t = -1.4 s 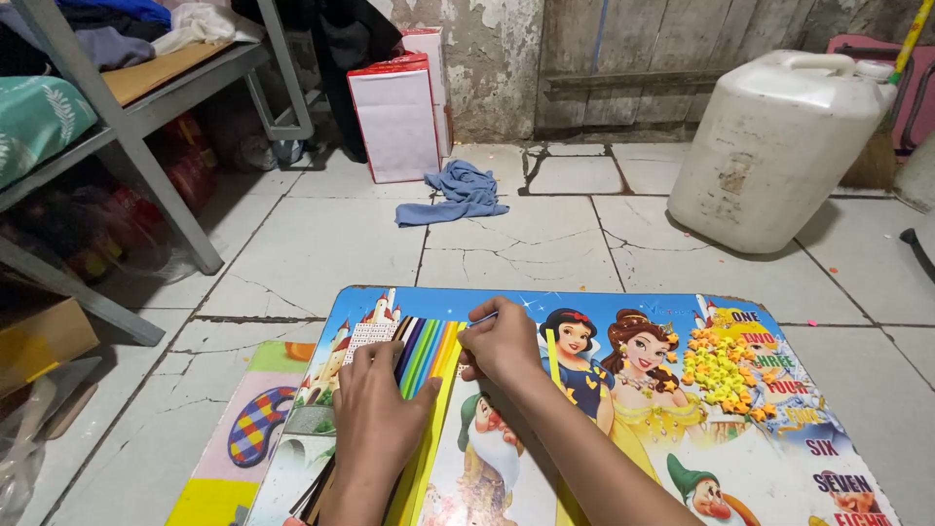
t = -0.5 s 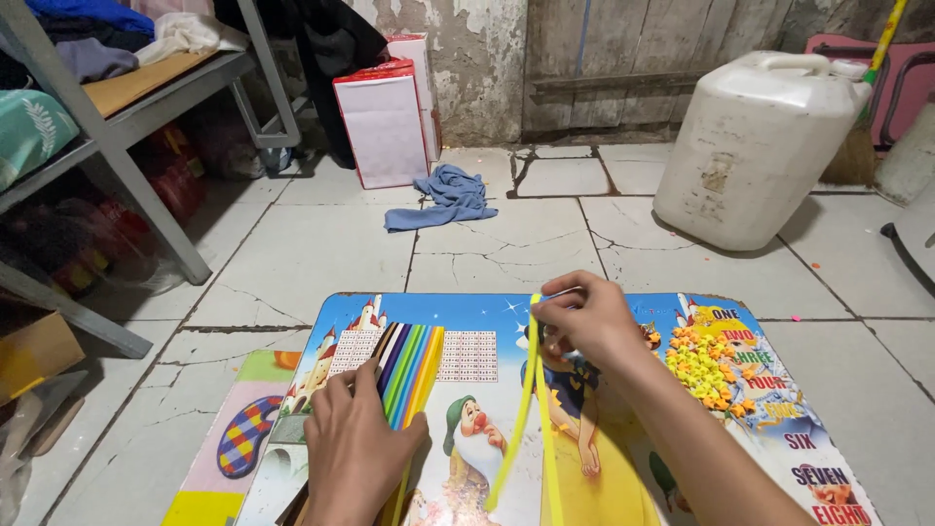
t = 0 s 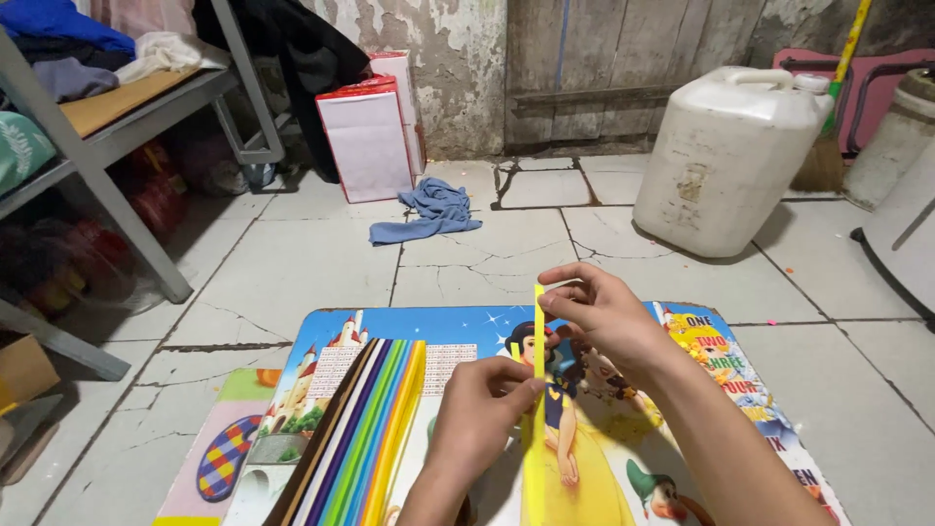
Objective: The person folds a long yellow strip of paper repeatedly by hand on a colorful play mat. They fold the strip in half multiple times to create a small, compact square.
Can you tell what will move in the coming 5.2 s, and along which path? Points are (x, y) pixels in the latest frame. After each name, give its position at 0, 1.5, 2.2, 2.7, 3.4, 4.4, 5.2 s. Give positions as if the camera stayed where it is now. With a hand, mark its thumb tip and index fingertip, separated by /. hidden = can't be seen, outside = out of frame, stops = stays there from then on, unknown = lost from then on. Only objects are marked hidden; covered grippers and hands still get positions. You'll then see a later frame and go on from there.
yellow paper strip: (538, 380) (520, 362) (528, 357) (519, 359) (543, 366) (541, 361) (547, 359)
left hand: (543, 379)/(540, 381) (520, 360)/(527, 359) (527, 358)/(530, 366) (514, 354)/(524, 356) (541, 363)/(547, 366) (535, 355)/(538, 362) (538, 372)/(547, 353)
right hand: (542, 295)/(538, 284) (537, 361)/(524, 367) (540, 360)/(534, 360) (533, 363)/(516, 351) (544, 351)/(536, 362) (543, 362)/(539, 372) (550, 358)/(540, 368)

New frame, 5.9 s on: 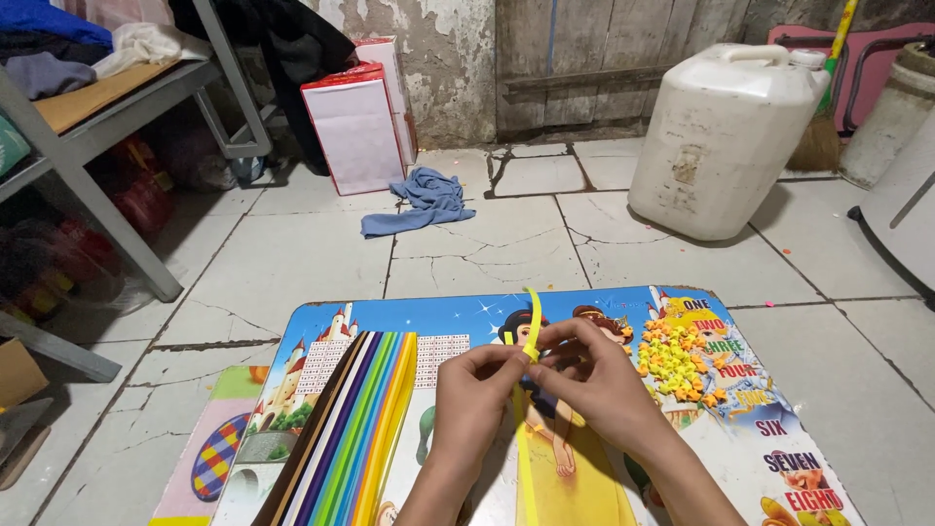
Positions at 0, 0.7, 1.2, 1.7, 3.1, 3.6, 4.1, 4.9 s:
yellow paper strip: (532, 348) (521, 345) (516, 353) (507, 357) (517, 345) (520, 349) (518, 352) (528, 349)
left hand: (528, 356)/(530, 355) (521, 348)/(524, 356) (515, 338)/(513, 359) (504, 337)/(506, 353) (523, 346)/(519, 346) (521, 345)/(521, 347) (522, 345)/(521, 344) (524, 353)/(531, 361)
right hand: (529, 367)/(536, 347) (535, 349)/(529, 357) (530, 355)/(526, 371) (525, 365)/(521, 381) (539, 347)/(535, 345) (531, 355)/(527, 354) (528, 358)/(524, 357) (535, 351)/(531, 353)

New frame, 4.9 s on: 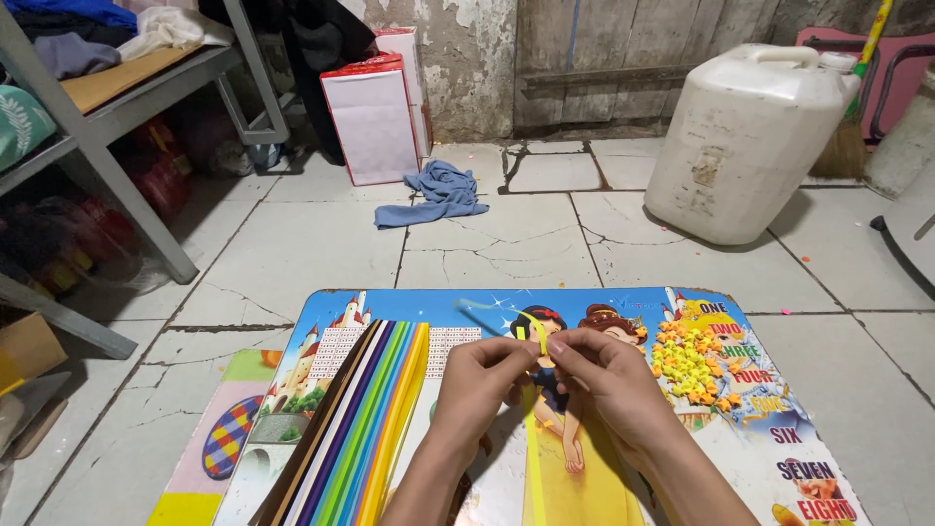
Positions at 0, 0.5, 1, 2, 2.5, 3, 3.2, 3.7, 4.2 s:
right hand: (549, 346)/(545, 348) (548, 341)/(543, 349) (538, 352)/(530, 355) (550, 344)/(545, 354) (537, 349)/(522, 356) (550, 342)/(539, 357) (550, 344)/(542, 353) (557, 343)/(537, 333) (551, 337)/(545, 344)

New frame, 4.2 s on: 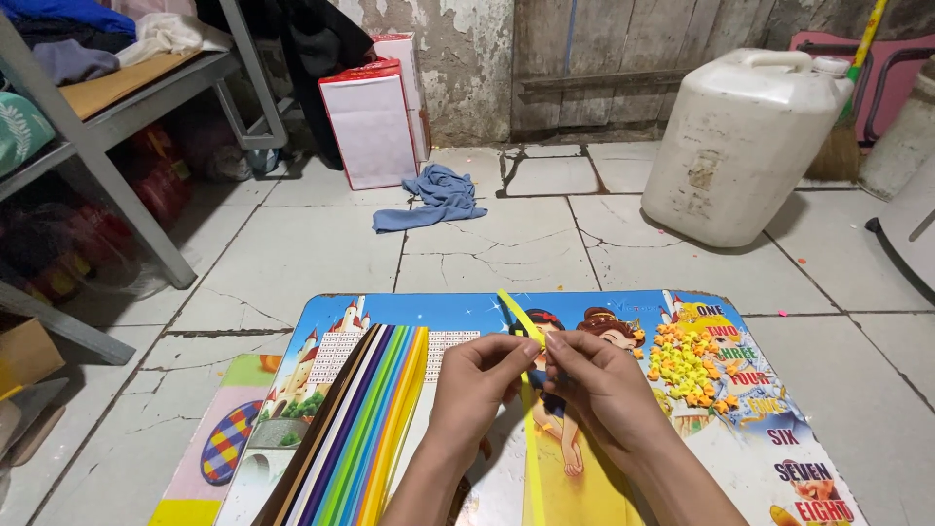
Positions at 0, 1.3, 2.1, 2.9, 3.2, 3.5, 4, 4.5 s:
yellow paper strip: (538, 338) (553, 381) (536, 382) (566, 360) (592, 339) (596, 343) (575, 318) (558, 332)
left hand: (538, 346)/(541, 352) (550, 368)/(554, 369) (523, 344)/(523, 350) (542, 360)/(541, 354) (544, 354)/(543, 354) (547, 358)/(545, 354) (545, 357)/(541, 362) (529, 338)/(538, 374)
right hand: (549, 341)/(543, 347) (555, 352)/(558, 346) (540, 359)/(523, 335) (544, 353)/(536, 342) (548, 345)/(538, 351) (548, 344)/(543, 354) (550, 345)/(547, 361) (548, 349)/(552, 364)

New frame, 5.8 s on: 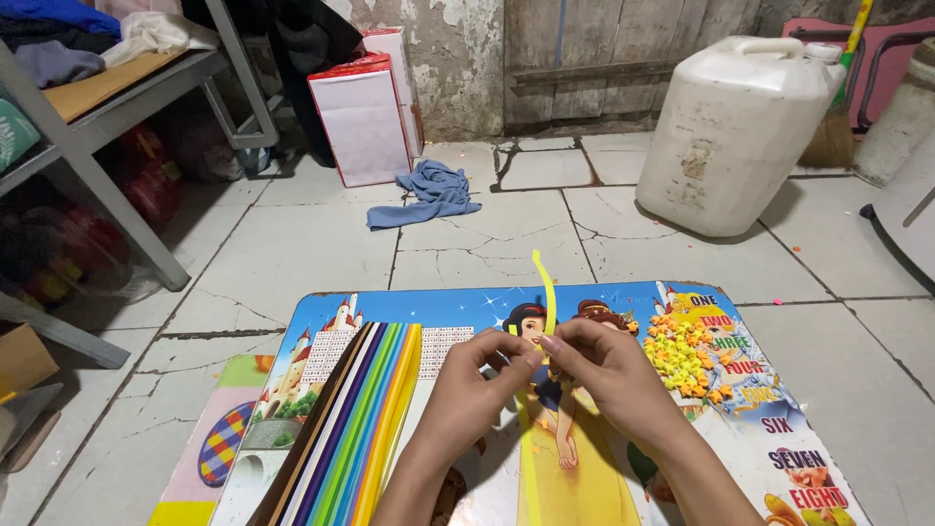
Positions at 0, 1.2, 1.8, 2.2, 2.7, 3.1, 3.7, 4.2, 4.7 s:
yellow paper strip: (549, 321) (536, 324) (523, 329) (533, 322) (548, 315) (553, 314) (550, 319) (547, 312) (543, 304)
left hand: (539, 353)/(538, 361) (523, 335)/(536, 367) (522, 335)/(530, 366) (532, 340)/(540, 353) (540, 353)/(537, 357) (541, 357)/(537, 363) (543, 360)/(538, 367) (530, 340)/(538, 372) (526, 345)/(534, 359)
right hand: (543, 341)/(532, 354) (538, 345)/(532, 353) (530, 353)/(535, 350) (538, 348)/(537, 340) (549, 330)/(534, 346) (564, 328)/(540, 347) (540, 347)/(540, 363) (536, 349)/(530, 356) (534, 354)/(531, 352)

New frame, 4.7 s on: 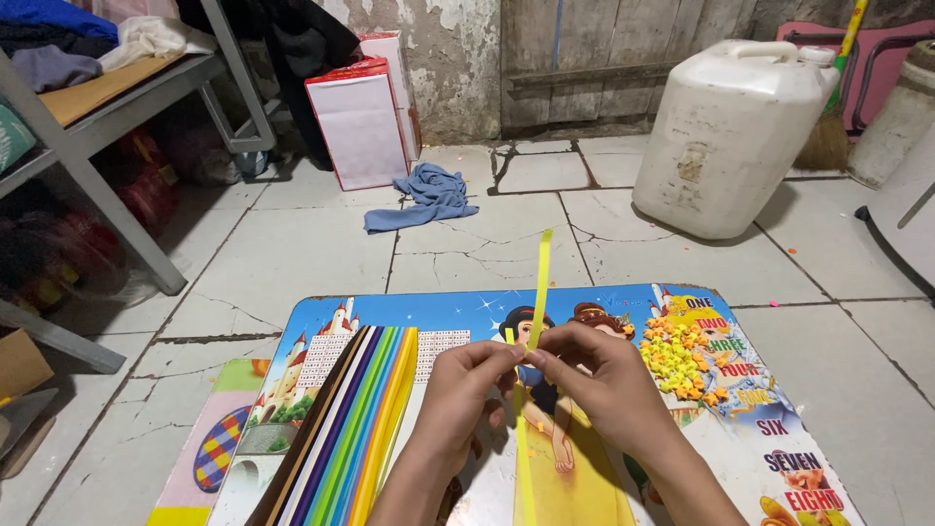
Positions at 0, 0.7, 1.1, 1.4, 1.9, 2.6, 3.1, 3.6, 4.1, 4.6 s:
yellow paper strip: (539, 307) (548, 307) (549, 309) (543, 318) (538, 311) (522, 323) (534, 318) (549, 317) (541, 317) (527, 350)
left hand: (522, 348)/(531, 362) (531, 349)/(538, 359) (533, 350)/(538, 359) (541, 359)/(539, 361) (520, 339)/(534, 372) (510, 328)/(526, 354) (533, 353)/(531, 354) (538, 360)/(533, 359) (524, 344)/(534, 370) (522, 344)/(524, 365)
right hand: (531, 357)/(527, 355) (543, 342)/(536, 350) (543, 343)/(538, 351) (541, 344)/(535, 360) (535, 348)/(531, 356) (529, 357)/(527, 335) (552, 333)/(536, 343) (538, 351)/(538, 360) (528, 353)/(526, 363) (527, 366)/(526, 358)

